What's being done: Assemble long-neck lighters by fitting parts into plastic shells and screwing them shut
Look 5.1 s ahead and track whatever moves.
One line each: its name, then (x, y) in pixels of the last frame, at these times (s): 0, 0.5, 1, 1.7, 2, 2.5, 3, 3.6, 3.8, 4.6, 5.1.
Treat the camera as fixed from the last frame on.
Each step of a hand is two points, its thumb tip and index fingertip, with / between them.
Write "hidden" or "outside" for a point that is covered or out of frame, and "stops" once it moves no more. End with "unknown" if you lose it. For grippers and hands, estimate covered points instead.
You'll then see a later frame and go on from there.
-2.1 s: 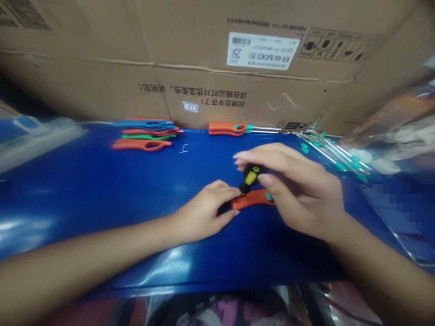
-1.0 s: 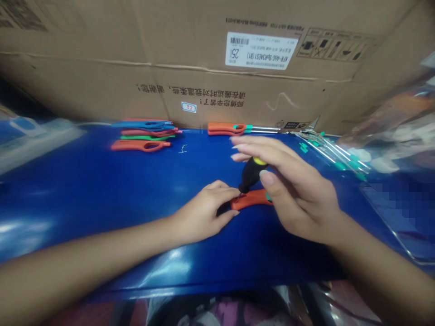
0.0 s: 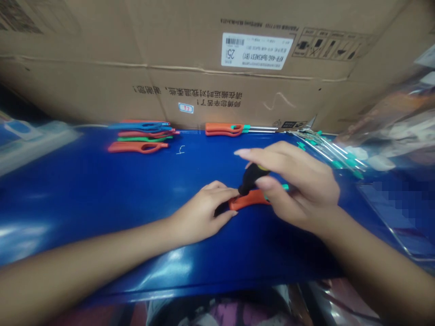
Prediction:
black and yellow screwdriver: (250, 178) (248, 179) (252, 178) (255, 176) (248, 182) (251, 182) (257, 185) (249, 187) (251, 184) (265, 178) (266, 178)
orange long-neck lighter: (266, 197) (267, 196) (265, 195) (266, 196) (265, 196) (266, 196) (266, 197) (266, 197) (266, 194) (255, 197) (257, 197)
right hand: (255, 182)/(236, 157) (262, 180)/(232, 161) (250, 190)/(241, 158) (248, 183)/(242, 159) (247, 190)/(235, 166) (245, 186)/(238, 173) (256, 180)/(248, 177) (258, 189)/(233, 172) (247, 197)/(237, 175) (263, 173)/(240, 162) (274, 176)/(240, 167)

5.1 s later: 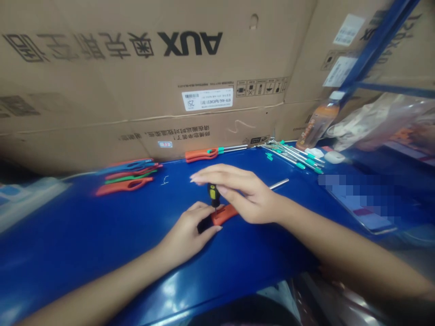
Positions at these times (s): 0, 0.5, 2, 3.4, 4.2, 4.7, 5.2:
black and yellow screwdriver: (214, 195) (210, 200) (257, 143) hidden (272, 162) stops
orange long-neck lighter: (235, 209) (232, 210) (217, 172) (215, 160) stops
left hand: (221, 225)/(222, 216) (220, 225)/(221, 217) (194, 181)/(196, 171) (195, 166)/(194, 160) (146, 172)/(144, 177) (140, 171)/(136, 165) (135, 170)/(135, 165)
right hand: (220, 192)/(194, 191) (215, 197)/(188, 197) (246, 144)/(250, 142) unknown

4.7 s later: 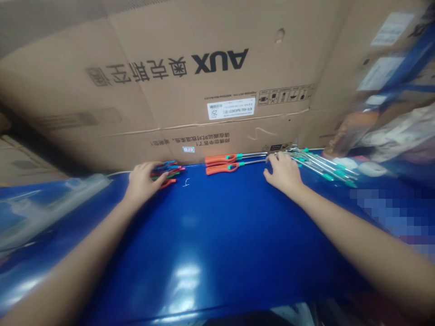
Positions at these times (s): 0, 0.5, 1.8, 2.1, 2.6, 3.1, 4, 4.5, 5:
blue plastic shell half: (163, 165) (164, 165) (229, 210) (224, 209) (228, 209) (227, 202) (231, 200) stops
blue plastic shell half: (163, 168) (164, 168) (230, 214) (225, 214) (229, 217) (231, 216) stops
left hand: (167, 172)/(164, 167) (163, 171)/(163, 167) (220, 215)/(223, 210) (220, 220)/(223, 211) (217, 213)/(222, 204) (220, 220)/(222, 199) (220, 226)/(221, 215) stops
right hand: (267, 169)/(269, 165) (306, 157)/(306, 153) (243, 216)/(245, 212) (245, 213)/(246, 211) (239, 220)/(237, 209) (240, 200)/(244, 201) (242, 203)/(237, 198) (280, 161)/(279, 158) (293, 166)/(297, 162)

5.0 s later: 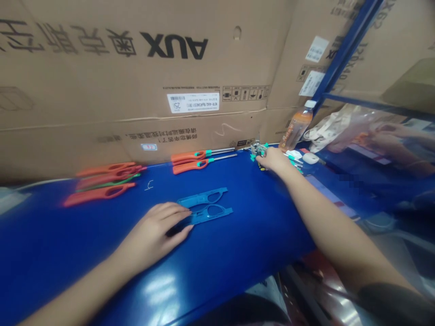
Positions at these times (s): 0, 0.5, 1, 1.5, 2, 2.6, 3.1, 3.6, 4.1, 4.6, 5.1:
metal lighter neck with wires and igniter: hidden hidden (271, 150) (271, 152) (262, 142) (220, 178) (214, 197) (212, 204) (211, 206) (212, 207) (211, 216)
left hand: (190, 228)/(193, 217) (190, 227)/(194, 216) (190, 228)/(194, 216) (192, 229)/(194, 218) (180, 226)/(183, 219) (165, 235)/(165, 227) (177, 218)/(179, 203) (175, 217)/(175, 217) (174, 223)/(178, 221) (177, 220)/(182, 217) (175, 222)/(183, 218)
right hand: (256, 160)/(259, 157) (257, 163)/(261, 160) (271, 155)/(276, 149) (272, 155)/(278, 151) (264, 146)/(264, 145) (220, 181)/(219, 182) (215, 201)/(216, 199) (215, 207)/(216, 208) (215, 208)/(215, 208) (216, 208)/(215, 210) (217, 216)/(213, 219)

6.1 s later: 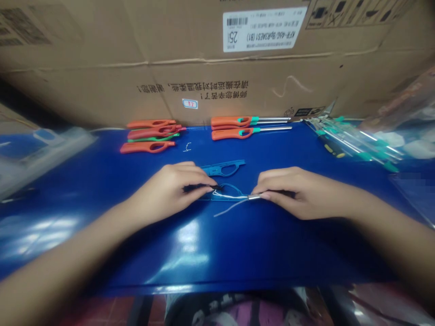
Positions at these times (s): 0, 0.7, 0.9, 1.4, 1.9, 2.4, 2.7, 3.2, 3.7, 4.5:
blue plastic shell half: (220, 195) (220, 195) (220, 195) (220, 195) (220, 195) (220, 195) (220, 195) (220, 195) (220, 195) (221, 205)
left hand: (212, 190)/(219, 188) (211, 191)/(219, 189) (211, 191)/(219, 190) (213, 194)/(221, 193) (210, 193)/(218, 194) (215, 193)/(216, 194) (210, 195)/(217, 197) (215, 193)/(213, 194) (218, 197)/(219, 198) (224, 206)/(232, 199)
right hand: (263, 197)/(256, 204) (259, 198)/(249, 199) (259, 198)/(250, 199) (259, 197)/(254, 200) (258, 198)/(254, 200) (259, 198)/(253, 200) (259, 196)/(255, 200) (259, 197)/(255, 200) (248, 201)/(236, 190) (245, 203)/(238, 203)

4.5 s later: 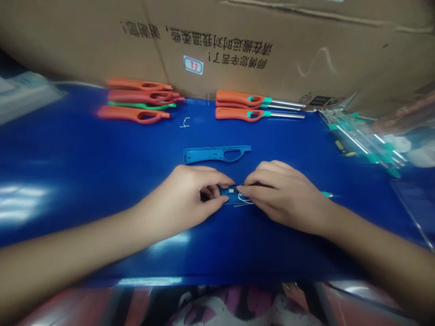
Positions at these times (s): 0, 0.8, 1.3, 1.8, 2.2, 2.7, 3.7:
left hand: (225, 196)/(235, 189) (230, 191)/(234, 191) (225, 188)/(228, 190) (222, 189)/(225, 191) (222, 187)/(225, 190) (219, 189)/(225, 193) (228, 198)/(238, 197)
right hand: (249, 195)/(240, 193) (259, 210)/(253, 205) (255, 208)/(248, 207) (253, 206)/(250, 209) (249, 199)/(243, 198) (248, 202)/(237, 199) (255, 194)/(247, 194)

